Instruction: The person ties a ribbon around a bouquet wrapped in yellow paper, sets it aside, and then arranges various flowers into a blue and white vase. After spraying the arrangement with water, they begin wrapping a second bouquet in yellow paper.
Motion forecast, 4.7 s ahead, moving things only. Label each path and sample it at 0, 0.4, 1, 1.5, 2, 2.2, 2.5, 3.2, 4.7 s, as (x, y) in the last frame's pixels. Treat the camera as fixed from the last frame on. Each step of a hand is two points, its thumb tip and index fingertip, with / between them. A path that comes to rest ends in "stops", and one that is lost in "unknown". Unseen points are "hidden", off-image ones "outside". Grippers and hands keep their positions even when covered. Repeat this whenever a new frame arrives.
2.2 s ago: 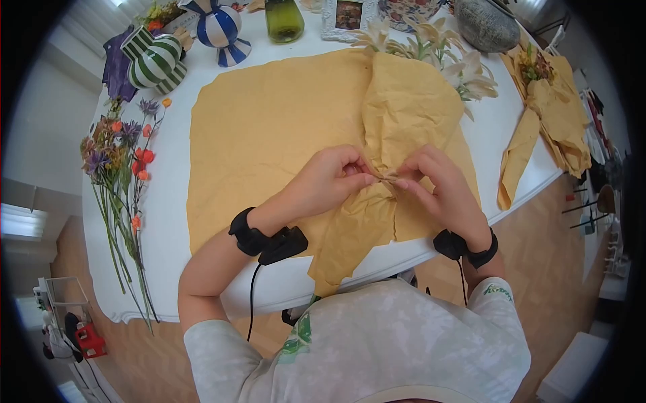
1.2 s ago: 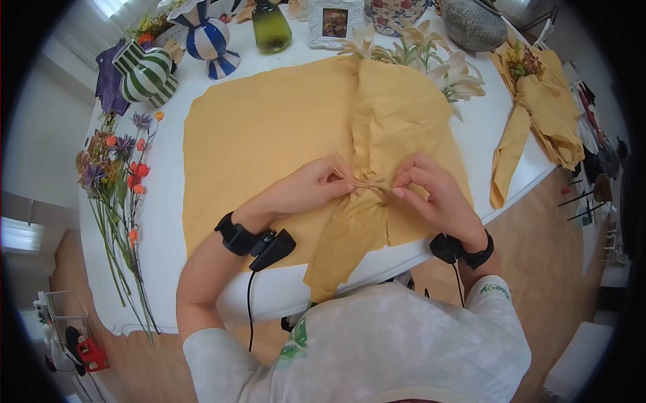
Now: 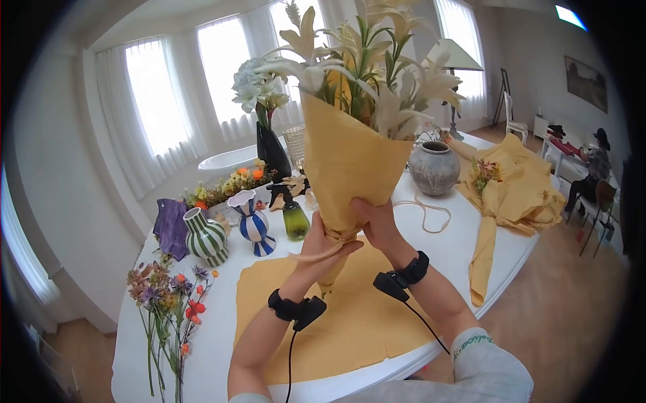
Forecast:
white lily bouquet wrapped in yellow paper: (353, 161) (318, 180) (331, 174) (369, 178) (439, 177) (491, 174) (509, 195) (493, 213) (450, 249)
tan raffia ribbon: (337, 242) (329, 254) (331, 248) (346, 230) (423, 191) (480, 189) (500, 206) (488, 220) hidden
left hand: (355, 237)/(338, 215) (344, 247)/(334, 227) (347, 277)/(340, 256) (359, 276)/(357, 273) (381, 298)/(377, 297) (363, 299)/(361, 299) (365, 301)/(362, 303) (361, 304)/(359, 307) (282, 339)/(274, 316)
right hand: (353, 201)/(354, 177) (336, 216)/(364, 160) (346, 182)/(388, 141) (353, 228)/(353, 198) (432, 185)/(432, 177) (488, 185)/(486, 180) (505, 205)/(505, 201) (490, 224)/(487, 223) (353, 316)/(341, 285)

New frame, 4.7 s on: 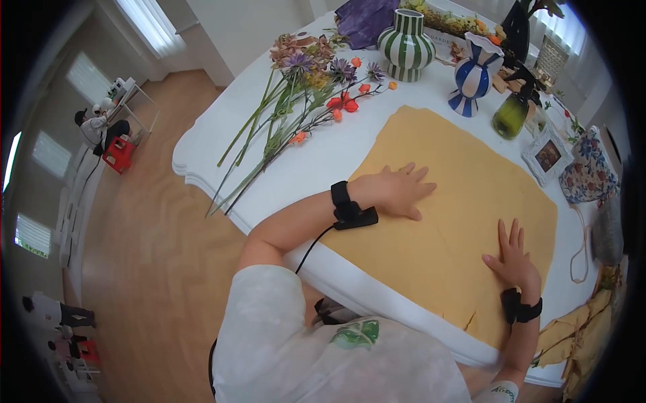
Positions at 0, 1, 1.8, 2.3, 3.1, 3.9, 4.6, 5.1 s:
purple spiky flower stem: (308, 106) (304, 105) (289, 78) (336, 56) (493, 181) (509, 190) (507, 181) (519, 174)
large dusty-pink orchid stem: (278, 89) (278, 89) (278, 89) (278, 89) (278, 89) (269, 99) (286, 28) (458, 47)
left hand: (416, 215)/(429, 184) (284, 127)/(277, 122) (284, 91)/(275, 100) (330, 81)/(318, 85) (346, 92)/(336, 91) (259, 111)/(257, 109) (271, 75)/(263, 76) (382, 114)/(384, 113)

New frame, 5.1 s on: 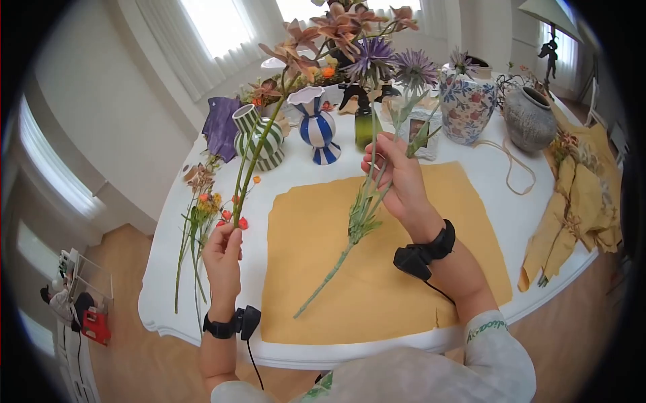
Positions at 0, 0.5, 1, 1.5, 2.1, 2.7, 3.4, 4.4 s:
purple spiky flower stem: (376, 186) (370, 172) (373, 175) (362, 182) (386, 181) (384, 188) (372, 192) (375, 186)
large dusty-pink orchid stem: (268, 131) (372, 173) (374, 173) (378, 194) (389, 191) (389, 199) (370, 210) (381, 202)
small dusty-pink orchid stem: (189, 222) (189, 222) (189, 222) (189, 222) (183, 230) (173, 228) (186, 161) (327, 153)
left hand: (236, 231)/(239, 228) (305, 256)/(302, 255) (309, 256)/(304, 257) (321, 261)/(316, 256) (183, 237)/(180, 233) (175, 248)/(173, 249) (195, 234)/(191, 225) (292, 257)/(292, 235)
right hand: (383, 137)/(380, 137) (386, 137)/(386, 124) (381, 141)/(386, 126) (373, 152)/(361, 129) (405, 127)/(398, 121) (394, 134)/(387, 127) (381, 143)/(377, 135) (393, 133)/(384, 138)

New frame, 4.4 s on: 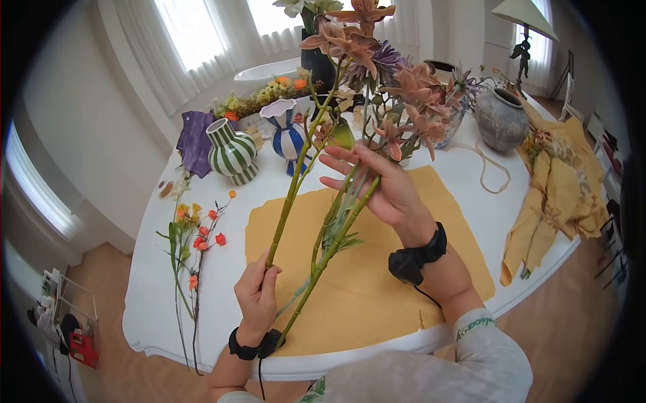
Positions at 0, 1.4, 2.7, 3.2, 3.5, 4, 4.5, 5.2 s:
purple spiky flower stem: (348, 196) (385, 199) (388, 200) (386, 201) (386, 205) (378, 210) (371, 211) (366, 191)
large dusty-pink orchid stem: (355, 212) (388, 220) (392, 218) (391, 220) (390, 221) (381, 228) (373, 226) (373, 204)
small dusty-pink orchid stem: (301, 166) (362, 203) (368, 202) (366, 202) (366, 199) (362, 201) (354, 202) (352, 185)
bunch of orange and yellow flower sprigs: (195, 255) (195, 255) (176, 243) (159, 226) (146, 212) (174, 215) (153, 205) (312, 119)
left hand: (272, 270)/(270, 249) (224, 270)/(212, 261) (177, 273)/(166, 269) (158, 256)/(157, 259) (149, 231)/(146, 235) (169, 234)/(165, 235) (153, 229)/(148, 229) (320, 175)/(323, 157)
right hand: (364, 144)/(355, 149) (387, 133)/(374, 112) (393, 131)/(380, 109) (392, 131)/(378, 111) (389, 134)/(377, 112) (381, 137)/(372, 118) (376, 139)/(366, 120) (379, 138)/(366, 100)

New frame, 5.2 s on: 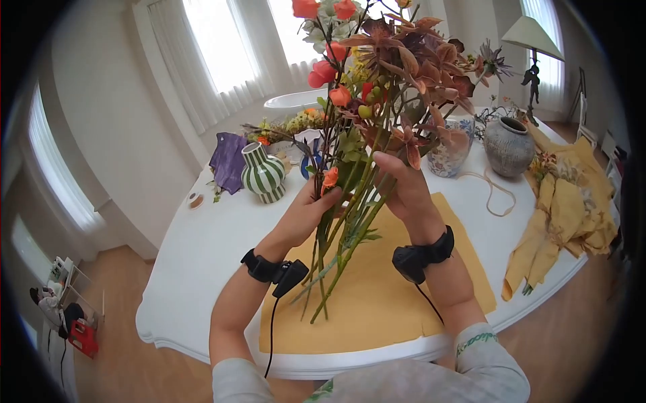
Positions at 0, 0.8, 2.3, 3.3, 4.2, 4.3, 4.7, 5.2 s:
purple spiky flower stem: (368, 196) (371, 185) (379, 191) (381, 195) (389, 182) (377, 176) (352, 175) (357, 173)
large dusty-pink orchid stem: (373, 207) (379, 185) (381, 197) (384, 198) (396, 187) (385, 180) (362, 173) (369, 177)
small dusty-pink orchid stem: (358, 191) (372, 177) (377, 193) (381, 196) (392, 181) (380, 174) (351, 165) (362, 167)
bunch of orange and yellow flower sprigs: (333, 146) (355, 164) (382, 187) (383, 187) (391, 172) (374, 167) (334, 160) (343, 161)
left hand: (337, 188)/(340, 175) (369, 236)/(374, 203) (344, 227)/(334, 198) (353, 242)/(342, 223) (361, 244)/(351, 238) (359, 245)/(349, 240) (338, 242)/(337, 236) (342, 239)/(334, 236)
right hand: (377, 157)/(370, 130) (379, 165)/(373, 144) (352, 205)/(351, 185) (367, 191)/(366, 176) (368, 189)/(367, 180) (365, 190)/(364, 175) (371, 188)/(377, 163) (388, 177)/(386, 155)

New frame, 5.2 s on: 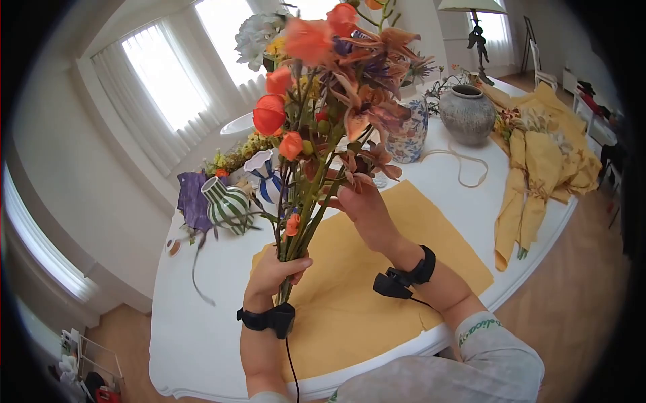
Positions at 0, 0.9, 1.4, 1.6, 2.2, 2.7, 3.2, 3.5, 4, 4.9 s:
purple spiky flower stem: (308, 191) (307, 222) (328, 254) (339, 254) (358, 261) (377, 253) (380, 249) stops
large dusty-pink orchid stem: (321, 191) (317, 226) (335, 255) (344, 257) (362, 265) (381, 256) (384, 252) stops
small dusty-pink orchid stem: (311, 183) (312, 222) (332, 252) (341, 255) (360, 263) (379, 254) (382, 250) stops
bunch of orange and yellow flower sprigs: (290, 183) (310, 215) (331, 247) (342, 250) (362, 257) (382, 248) (384, 244) (385, 246) (378, 228) (389, 243)
yellow wrapping paper sheet: (361, 282) (361, 282) (367, 294) (351, 290) (340, 287) (343, 285) (344, 283) (341, 285) (328, 287) (339, 287)
left hand: (309, 262)/(302, 260) (282, 270)/(280, 261) (298, 292)/(289, 289) (307, 291)/(299, 282) (327, 294)/(319, 286) (347, 285)/(338, 278) (353, 280)/(344, 274) (357, 284)/(343, 279) (354, 283)/(342, 280) (364, 284)/(350, 277)
right hand: (336, 191)/(331, 167) (378, 251)/(356, 225) (460, 319)/(437, 273) (443, 338)/(424, 290) (448, 325)/(439, 323) (447, 325)/(442, 323) (446, 324)/(442, 322) (444, 318)/(435, 317) (374, 247)/(370, 244) (444, 322)/(435, 322)

